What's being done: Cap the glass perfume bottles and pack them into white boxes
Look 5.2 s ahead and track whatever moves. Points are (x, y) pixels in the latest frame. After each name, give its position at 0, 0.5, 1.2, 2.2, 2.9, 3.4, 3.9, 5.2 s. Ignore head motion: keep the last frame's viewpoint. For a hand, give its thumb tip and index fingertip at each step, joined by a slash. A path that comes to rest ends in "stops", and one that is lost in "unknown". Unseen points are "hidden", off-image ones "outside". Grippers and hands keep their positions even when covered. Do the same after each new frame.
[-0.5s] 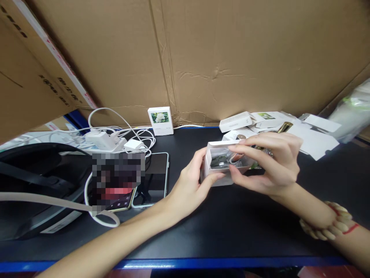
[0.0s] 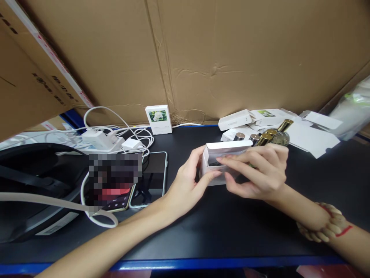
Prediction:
white perfume box with flower picture: (220, 164) (220, 162) (221, 162) (223, 167) (221, 167) (221, 167) (225, 166) (209, 164)
glass perfume bottle with silver cap: (219, 162) (223, 156) hidden hidden hidden hidden hidden hidden
left hand: (217, 170)/(214, 150) (207, 166)/(215, 159) (206, 164)/(218, 157) (205, 164)/(216, 161) (204, 166)/(213, 170) (218, 175)/(216, 166) (216, 176)/(222, 166) (202, 165)/(201, 146)
right hand: (226, 165)/(221, 160) (237, 158)/(230, 152) (235, 160)/(230, 159) (243, 155)/(239, 162) (236, 159)/(227, 160) (240, 162)/(225, 159) (240, 164)/(223, 164) (229, 184)/(213, 173)

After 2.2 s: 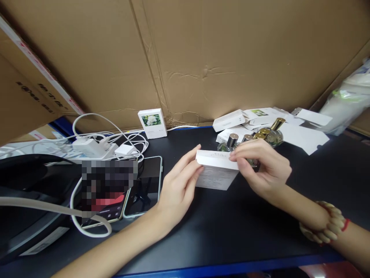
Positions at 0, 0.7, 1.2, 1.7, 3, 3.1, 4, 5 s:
white perfume box with flower picture: (217, 170) (215, 170) (215, 170) (219, 170) (203, 168) (202, 166) (161, 127) (156, 128)
left hand: (199, 168)/(210, 164) (198, 170)/(206, 174) (212, 179)/(210, 170) (211, 180)/(216, 169) (196, 169)/(195, 149) (194, 168)/(201, 144) (165, 122)/(160, 112) (233, 229)/(219, 224)
right hand: (235, 158)/(232, 165) (230, 162)/(220, 164) (233, 165)/(218, 163) (233, 166)/(217, 168) (223, 188)/(206, 178) (222, 190)/(203, 184) (214, 194)/(198, 189) (288, 120)/(293, 125)

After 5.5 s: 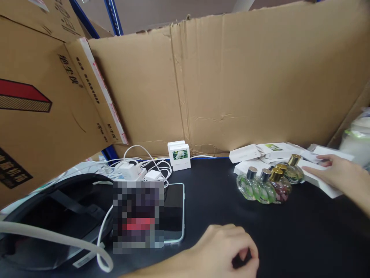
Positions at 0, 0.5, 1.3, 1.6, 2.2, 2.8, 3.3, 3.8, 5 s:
plain white notched cardboard insert: (320, 163) (320, 153) (235, 203) (237, 211) (240, 220) (240, 221) (240, 223) (240, 226) (241, 229)
left hand: (253, 263)/(253, 267) (250, 224)/(244, 239) (235, 206)/(230, 204) (227, 210)/(225, 205) (236, 213)/(214, 183) (241, 222)/(215, 189) (239, 222)/(218, 191) (234, 216)/(220, 197) (234, 213)/(222, 198)

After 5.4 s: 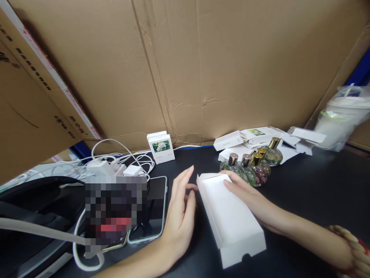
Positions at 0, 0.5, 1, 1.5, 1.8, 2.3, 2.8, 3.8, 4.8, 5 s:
plain white notched cardboard insert: (230, 217) (225, 217) (226, 222) (229, 229) (227, 228) (231, 232) (234, 232) (226, 219) (215, 198) (214, 197)
left hand: (191, 190)/(194, 169) (208, 215)/(211, 185) (210, 214)/(210, 181) (215, 221)/(214, 183) unknown
right hand: (221, 178)/(214, 178) (221, 184)/(221, 185) (218, 189)/(217, 189) (216, 192)/(216, 196) (219, 186)/(218, 194) (222, 185)/(221, 194) (221, 184)/(220, 187) (223, 183)/(223, 174) (222, 225)/(210, 168) (224, 223)/(210, 170)

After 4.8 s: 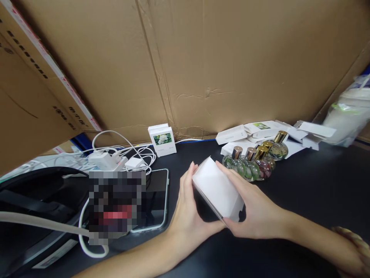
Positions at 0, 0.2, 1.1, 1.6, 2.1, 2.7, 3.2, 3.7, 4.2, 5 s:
plain white notched cardboard insert: (218, 191) (217, 190) (216, 190) (215, 190) (216, 188) (225, 178) (227, 188) (227, 186) (227, 186) (214, 172)
left hand: (225, 217)/(192, 163) (225, 215)/(193, 164) (225, 216)/(195, 169) (224, 215)/(195, 170) (216, 206)/(192, 165) (207, 199)/(200, 165) (211, 191)/(210, 170) (213, 191)/(211, 171) (214, 192)/(215, 175) (210, 190)/(209, 169)
right hand: (224, 217)/(214, 161) (227, 216)/(213, 163) (229, 211)/(217, 164) (226, 213)/(216, 166) (247, 219)/(221, 172) (230, 186)/(220, 171) (237, 175)/(223, 190) (233, 170)/(224, 190) (234, 169)/(232, 194) (220, 198)/(222, 153)

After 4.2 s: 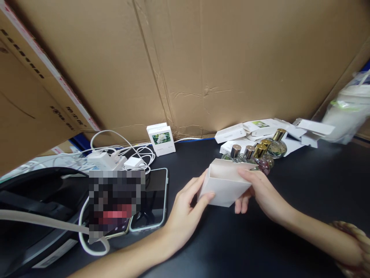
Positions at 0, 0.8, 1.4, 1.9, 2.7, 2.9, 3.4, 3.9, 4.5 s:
plain white notched cardboard insert: (225, 184) (213, 170) (230, 184) (225, 188) (230, 186) (233, 186) (233, 194) (247, 195) (242, 199)
left hand: (212, 190)/(213, 173) (209, 189)/(207, 167) (210, 195)/(217, 178) (216, 204)/(215, 173) (227, 213)/(220, 177) (234, 239)/(225, 179) (221, 217)/(217, 199) (210, 154)/(210, 147) (231, 139)/(228, 132)
right hand: (232, 167)/(231, 192) (219, 196)/(221, 151) (219, 201)/(217, 182) (219, 202)/(212, 170) (220, 206)/(215, 178) (224, 194)/(217, 174) (224, 207)/(216, 180) (239, 228)/(228, 168) (236, 227)/(226, 173)

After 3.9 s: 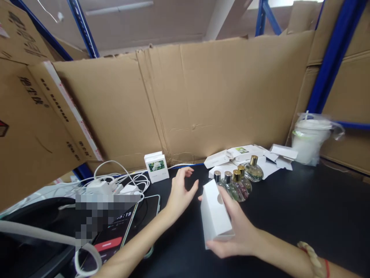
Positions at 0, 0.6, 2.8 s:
white printed perfume carton: (218, 160) (220, 157) (201, 200)
left hand: (194, 180)/(195, 173) (215, 165)/(213, 158) (185, 214)/(199, 206)

